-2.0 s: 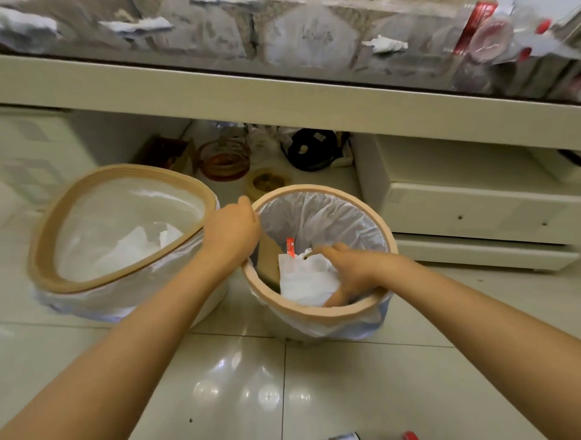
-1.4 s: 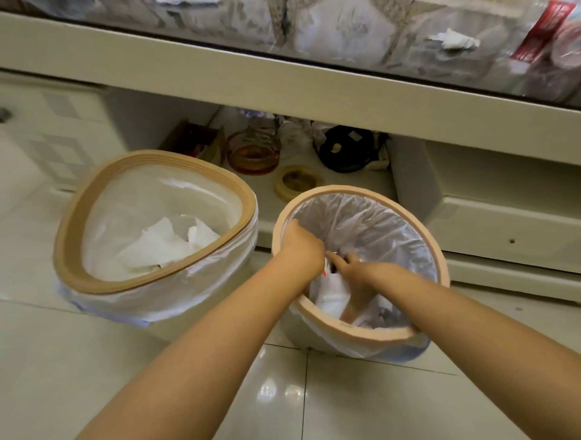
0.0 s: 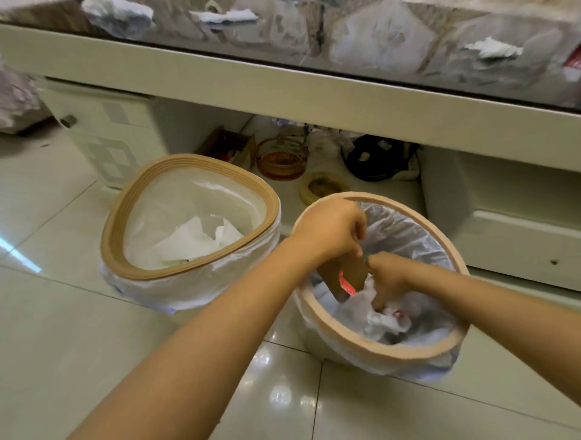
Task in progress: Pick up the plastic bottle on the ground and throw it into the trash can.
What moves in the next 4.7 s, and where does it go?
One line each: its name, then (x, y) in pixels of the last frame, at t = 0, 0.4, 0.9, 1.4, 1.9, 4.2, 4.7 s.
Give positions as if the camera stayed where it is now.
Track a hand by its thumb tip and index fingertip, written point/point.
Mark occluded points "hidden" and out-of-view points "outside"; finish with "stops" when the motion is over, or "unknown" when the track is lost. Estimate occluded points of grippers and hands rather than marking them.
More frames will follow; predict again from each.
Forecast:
brown cardboard piece: (343, 272) (352, 243) (381, 253) (373, 234) (253, 132) (219, 232) (219, 232)
white paper wad with red strip: (368, 310) (393, 298) (416, 300) (400, 290) (279, 211) (165, 259) (165, 259)
large crumpled white tissue: hidden hidden hidden hidden (347, 304) (377, 311) (356, 191)
left hand: (361, 250)/(363, 234) (343, 196)/(337, 190) (377, 232)/(353, 212) (355, 209)/(350, 197) (198, 100)/(205, 122) (364, 220)/(361, 221) (355, 181)/(345, 160)
right hand: (373, 306)/(367, 282) (403, 289)/(421, 283) (427, 284)/(441, 286) (424, 279)/(434, 281) (294, 192)/(322, 194) (347, 305)/(340, 290) (349, 202)/(343, 186)

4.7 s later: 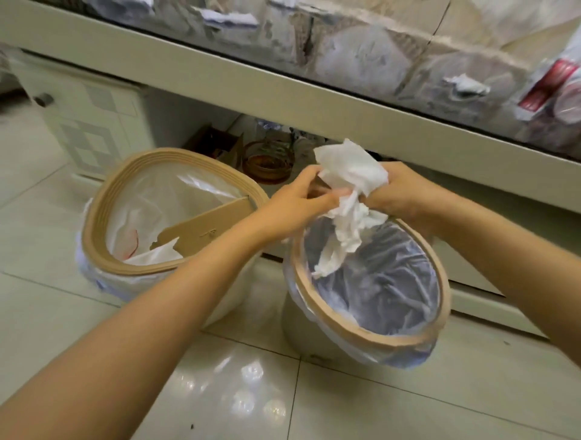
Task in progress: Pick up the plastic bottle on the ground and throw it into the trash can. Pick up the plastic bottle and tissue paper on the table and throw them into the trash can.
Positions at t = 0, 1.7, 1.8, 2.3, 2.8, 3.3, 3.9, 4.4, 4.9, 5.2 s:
large crumpled white tissue: (348, 200) (280, 255) stops
small white tissue scrap: hidden hidden (351, 314) (375, 209) (342, 258) stops
left hand: (351, 190)/(339, 170) (340, 225)/(330, 211) (340, 238)/(333, 213) (385, 262)/(393, 244) (418, 307)/(430, 304) outside/(517, 429) outside outside outside outside

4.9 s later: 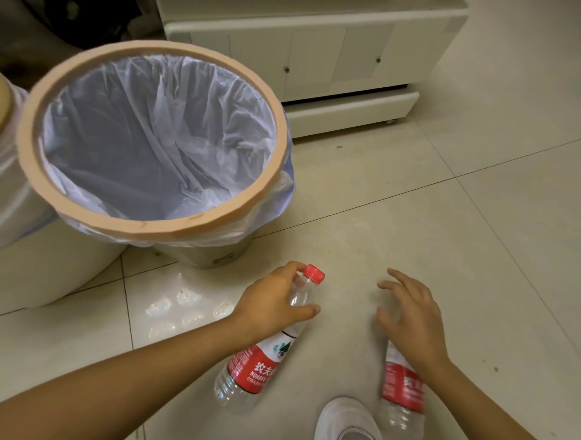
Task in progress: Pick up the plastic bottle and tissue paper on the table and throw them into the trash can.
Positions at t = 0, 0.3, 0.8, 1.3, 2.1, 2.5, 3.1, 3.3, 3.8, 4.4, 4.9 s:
red-capped plastic bottle: (271, 340) (262, 339) (172, 197) (98, 105) hidden hidden (156, 135) stops
red-capped plastic bottle: (404, 377) (383, 375) hidden (155, 115) (212, 127) stops
left hand: (322, 305)/(309, 266) (316, 302)/(304, 263) (267, 68)/outside (113, 35)/outside outside outside outside outside outside unknown
right hand: (379, 312)/(379, 288) (350, 331)/(344, 299) (296, 55)/outside (150, 37)/(135, 13) outside outside outside outside outside unknown

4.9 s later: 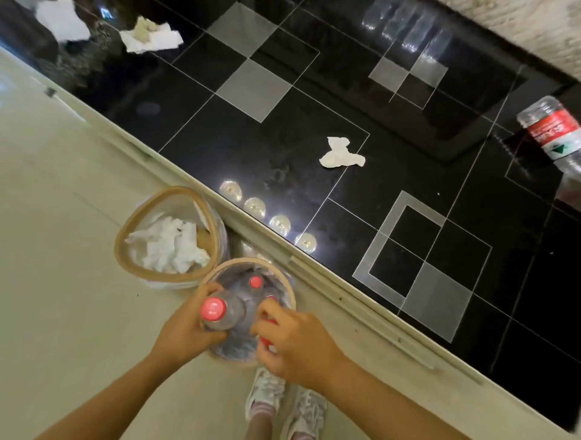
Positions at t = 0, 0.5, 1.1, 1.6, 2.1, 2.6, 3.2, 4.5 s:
red-capped plastic bottle: (223, 310) (240, 307) hidden hidden hidden hidden (217, 284) hidden
red-capped plastic bottle: (268, 334) (230, 325) stops
red-capped plastic bottle: (558, 134) (558, 134) (558, 134) (549, 149) (425, 163) (242, 302) (258, 322) (258, 322)
small twisted white tissue: (340, 154) (340, 154) (340, 154) (340, 154) (340, 154) (340, 154) (340, 154) (151, 25)
crumpled white tissue: (62, 18) (62, 18) (62, 18) (62, 18) (62, 18) (62, 18) (62, 18) (96, 24)
left hand: (226, 336)/(226, 295) (236, 314)/(217, 268) (430, 221)/(413, 223) (484, 162)/(478, 165) (400, 152)/(396, 163) (204, 275)/(204, 280) (221, 214)/(223, 224) (98, 11)/(100, 2)
right hand: (263, 342)/(259, 340) (272, 322)/(267, 313) (484, 173)/(474, 177) (580, 188)/outside (491, 163)/(494, 143) (214, 309)/(226, 298) (314, 195)/(320, 161) (134, 41)/(139, 14)

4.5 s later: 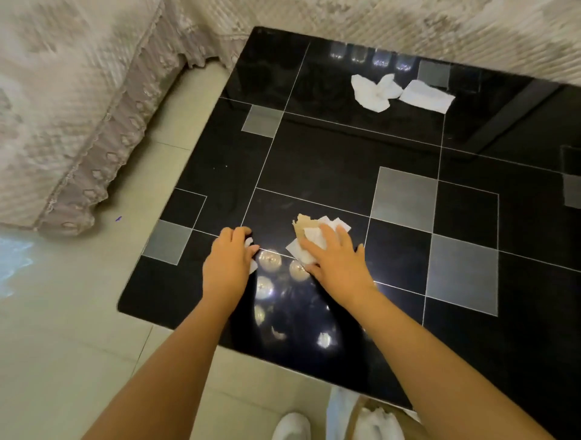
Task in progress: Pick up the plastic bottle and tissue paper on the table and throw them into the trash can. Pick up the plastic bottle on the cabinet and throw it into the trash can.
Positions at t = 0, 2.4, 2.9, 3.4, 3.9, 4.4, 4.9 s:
small twisted white tissue: (316, 238) outside hidden hidden hidden hidden hidden
white tissue with yellowish scrap: (313, 236) outside hidden hidden hidden hidden hidden
crumpled white tissue: (249, 254) outside hidden hidden hidden hidden hidden
long white tissue: (399, 93) outside hidden hidden hidden hidden hidden
left hand: (253, 243)/(245, 228) outside/(422, 439) outside unknown
right hand: (306, 264)/(299, 231) outside outside unknown

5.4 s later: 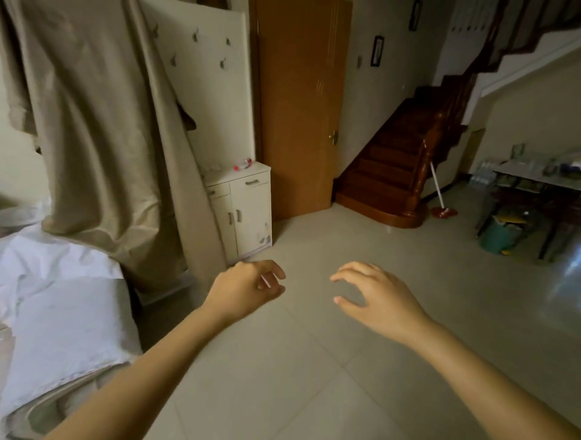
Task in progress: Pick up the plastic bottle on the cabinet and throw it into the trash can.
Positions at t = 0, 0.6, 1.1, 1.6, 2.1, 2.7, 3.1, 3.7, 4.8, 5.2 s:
red-capped plastic bottle: (243, 164) (243, 164) (243, 164) (243, 164) (245, 165) (232, 142) (262, 145) (327, 192) hidden hidden
white-capped clear bottle: hidden (217, 167) (217, 167) (217, 167) (220, 170) (228, 141) (272, 146) (357, 182) hidden hidden
left hand: (285, 287)/(287, 280) (265, 185)/(265, 184) (270, 162)/(270, 162) (232, 156)/(229, 155) (212, 170)/(208, 171) (225, 137)/(219, 137) (266, 144)/(264, 149) (352, 180)/(359, 189) unknown
right hand: (335, 299)/(330, 279) (304, 177)/(301, 173) (304, 155)/(300, 153) (253, 149)/(249, 148) (238, 167)/(233, 168) (233, 142)/(227, 139) (264, 151)/(257, 145) (320, 198)/(321, 197) unknown

